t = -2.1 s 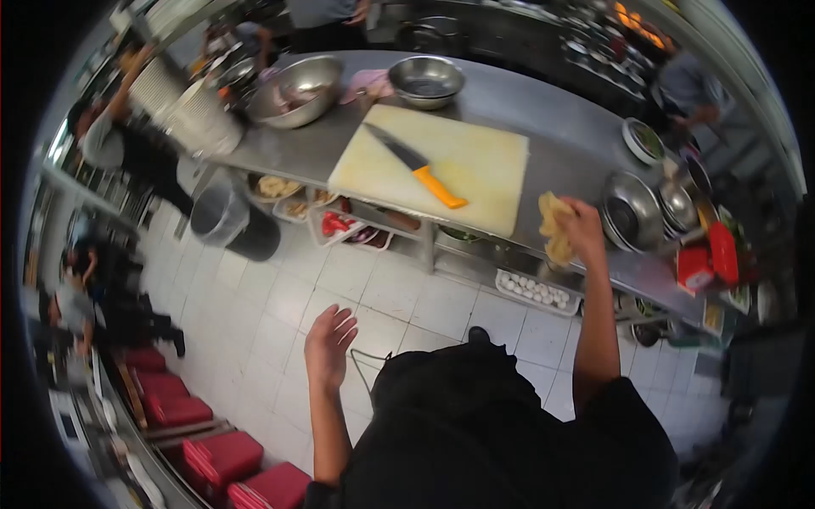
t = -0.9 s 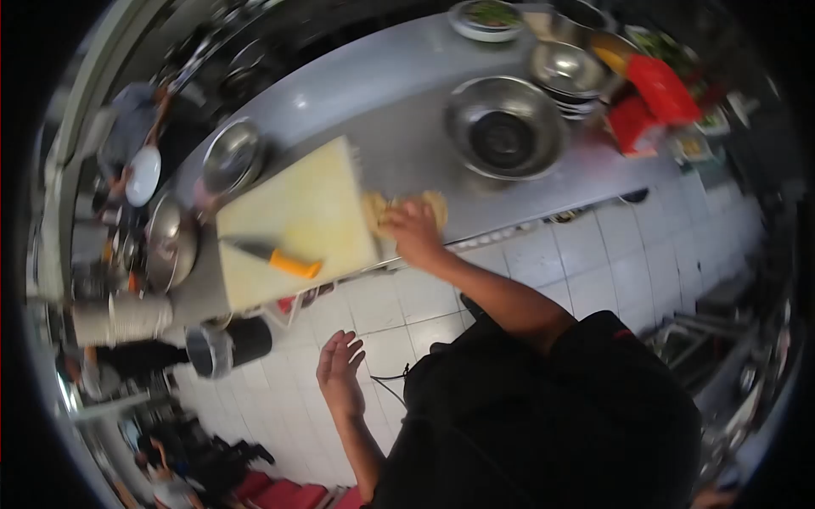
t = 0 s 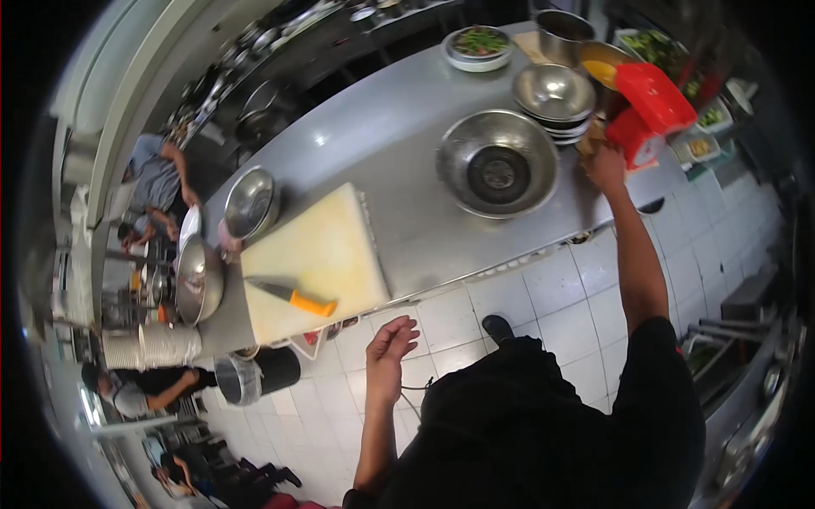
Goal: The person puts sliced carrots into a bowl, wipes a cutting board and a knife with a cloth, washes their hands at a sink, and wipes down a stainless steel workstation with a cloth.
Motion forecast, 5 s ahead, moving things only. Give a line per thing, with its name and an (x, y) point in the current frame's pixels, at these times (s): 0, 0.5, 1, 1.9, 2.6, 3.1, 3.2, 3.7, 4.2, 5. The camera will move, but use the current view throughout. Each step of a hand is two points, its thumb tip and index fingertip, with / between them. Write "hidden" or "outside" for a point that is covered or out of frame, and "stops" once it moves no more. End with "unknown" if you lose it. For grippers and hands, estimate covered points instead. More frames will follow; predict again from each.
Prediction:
yellow cloth: (591, 144) (475, 296) (441, 227) (460, 320) (421, 228) stops
left hand: (405, 331)/(407, 319) (387, 348)/(372, 325) outside outside outside (298, 501)/(295, 497) (290, 492)/(288, 488) (249, 467)/(248, 465) (249, 479)/(250, 478) (241, 470)/(242, 468)
right hand: (586, 160)/(592, 142) (474, 299)/(458, 291) (424, 270)/(410, 244) (448, 339)/(431, 330) (344, 338)/(337, 328) (465, 357)/(464, 351) (484, 363)/(484, 364) (376, 350)/(380, 353) (336, 373)/(336, 370) (318, 411)/(322, 409)

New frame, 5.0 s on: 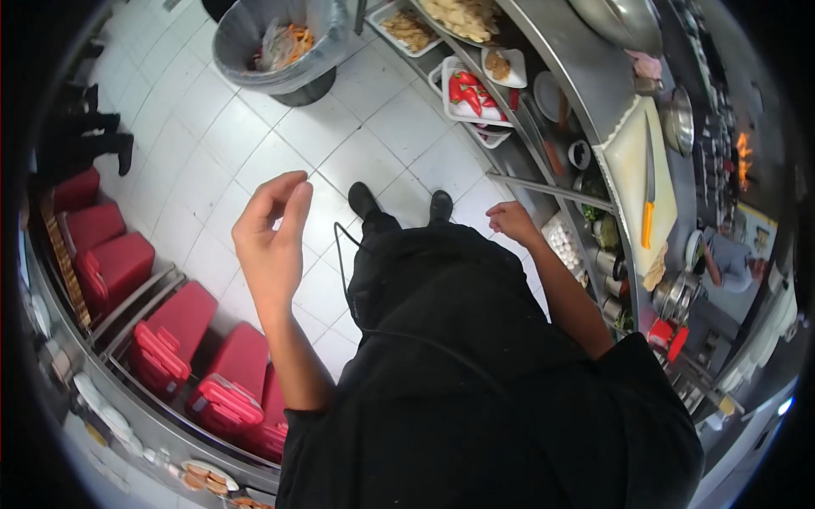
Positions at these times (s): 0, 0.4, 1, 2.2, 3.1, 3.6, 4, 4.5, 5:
left hand: (302, 187)/(300, 178) (380, 132)/(377, 127) (607, 217)/(609, 210) (614, 384)/(616, 381) (619, 404)/(619, 402) (627, 422)/(626, 421) (629, 426)/(629, 424) (639, 410)/(638, 409) (635, 418)/(635, 416)
right hand: (494, 218)/(488, 214) (522, 248)/(519, 242) (548, 264)/(545, 252) (474, 353)/(470, 354) (546, 387)/(544, 388) (528, 393)/(526, 394) (545, 401)/(542, 403) (570, 402)/(569, 399) (568, 403)/(565, 403)

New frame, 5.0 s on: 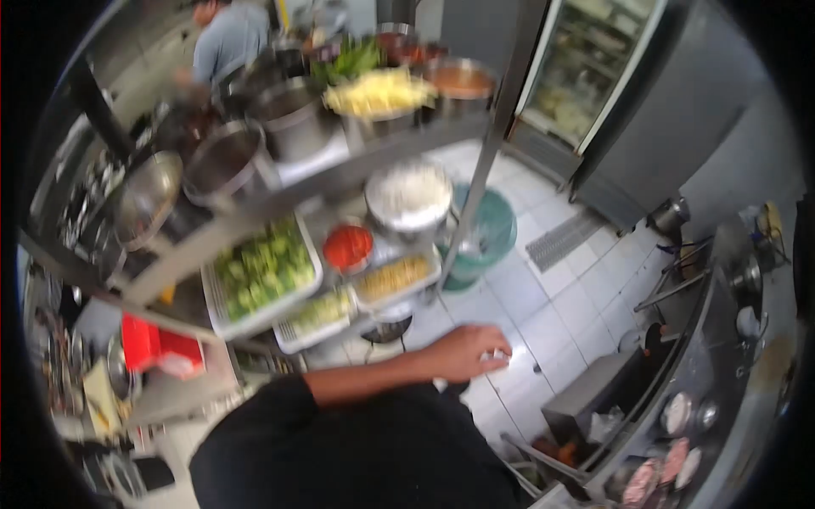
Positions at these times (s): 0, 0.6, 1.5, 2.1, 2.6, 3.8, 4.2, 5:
left hand: (504, 365)/(504, 356) (579, 271)/(575, 268) (610, 169)/(606, 168) (586, 134)/(581, 135) (557, 114)/(552, 114) (567, 88)/(564, 89) (569, 95)/(565, 97) (582, 136)/(580, 139)
right hand: (477, 444)/(476, 447) (576, 298)/(573, 296) (602, 322)/(602, 323) (600, 199)/(598, 199) (601, 213)/(600, 214) (575, 162)/(577, 163) (576, 166)/(578, 167) (563, 180)/(564, 180)

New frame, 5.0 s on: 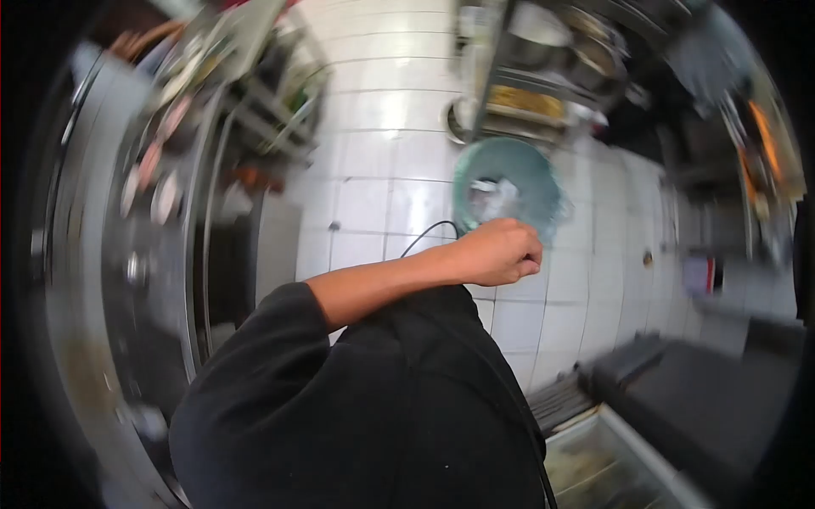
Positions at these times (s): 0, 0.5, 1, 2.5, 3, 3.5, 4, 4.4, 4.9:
left hand: (535, 275)/(533, 269) (312, 297)/(309, 285) (171, 363)/(171, 359) (157, 382)/(159, 380) (152, 380)/(151, 379) (171, 384)/(168, 382) (174, 372)/(172, 371) (164, 319)/(163, 315) (204, 159)/(207, 154)
right hand: (487, 376)/(488, 380) (508, 313)/(507, 311) (288, 276)/(285, 270) (149, 390)/(150, 391) (132, 361)/(130, 359) (132, 338)/(134, 335) (266, 247)/(270, 240) (393, 276)/(395, 271) (385, 181)/(387, 181)

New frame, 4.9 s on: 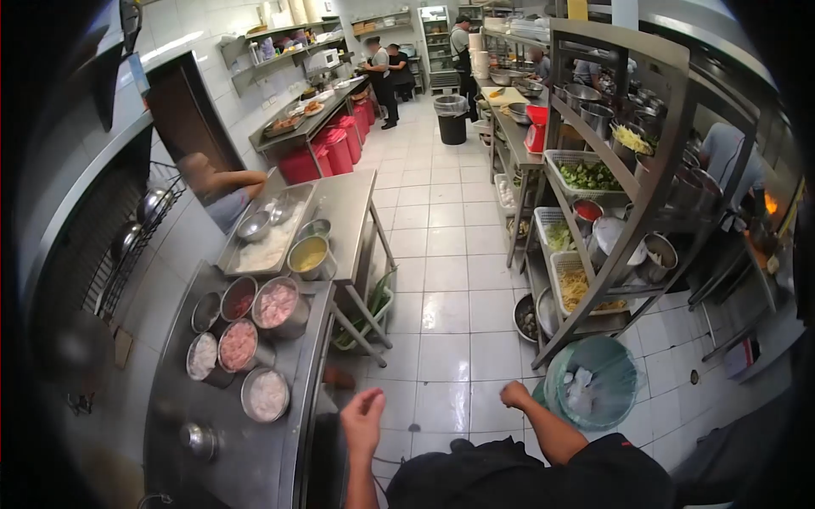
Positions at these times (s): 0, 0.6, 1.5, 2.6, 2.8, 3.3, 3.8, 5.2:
yellow cloth: hidden (508, 109) (508, 109) (508, 109) (508, 109) (512, 108) (507, 101) (469, 134)
left hand: (380, 398)/(376, 390) (375, 267)/(374, 265) (448, 142)/(448, 144) (477, 103)/(478, 104) (485, 100)/(486, 100) (509, 106)/(513, 105) (502, 98)/(502, 99) (469, 125)/(474, 127)
right hand: (505, 398)/(504, 396) (521, 343)/(526, 344) (510, 224)/(511, 226) (498, 185)/(499, 187) (498, 169)/(499, 170) (475, 172)/(475, 173) (485, 125)/(487, 127) (461, 136)/(467, 137)

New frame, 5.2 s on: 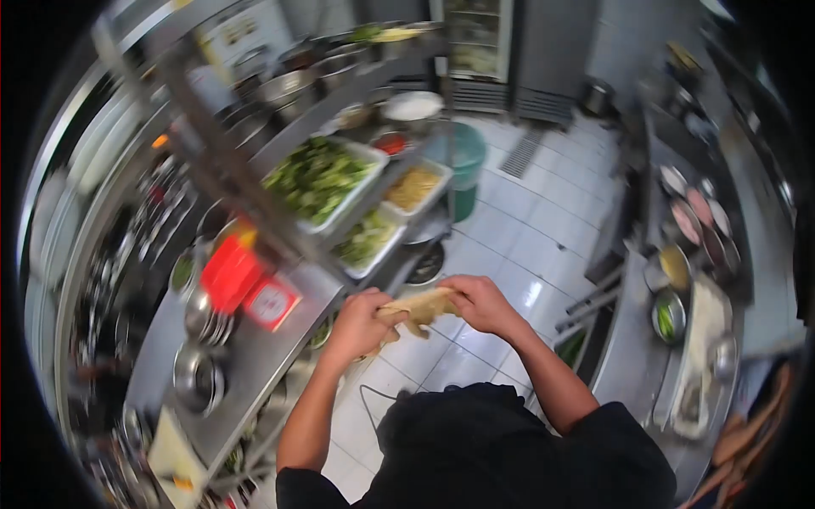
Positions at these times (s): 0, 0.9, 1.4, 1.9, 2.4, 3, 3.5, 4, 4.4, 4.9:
yellow cloth: (418, 309) (570, 177) (593, 131) (598, 97) (586, 94) (535, 62) (510, 53) (496, 42) (482, 16) (498, 48)
left hand: (403, 318)/(395, 311) (586, 161)/(583, 170) (606, 113)/(604, 117) (590, 71)/(589, 75) (573, 68)/(573, 68) (525, 54)/(523, 54) (509, 61)/(505, 61) (501, 56)/(497, 55) (488, 17)/(475, 22) (494, 53)/(492, 57)
right hand: (452, 298)/(441, 288) (577, 230)/(576, 230) (585, 139)/(587, 141) (598, 106)/(600, 106) (599, 102)/(599, 104) (548, 60)/(543, 57) (510, 44)/(507, 42) (493, 32)/(490, 30) (479, 12)/(473, 14) (494, 36)/(488, 38)

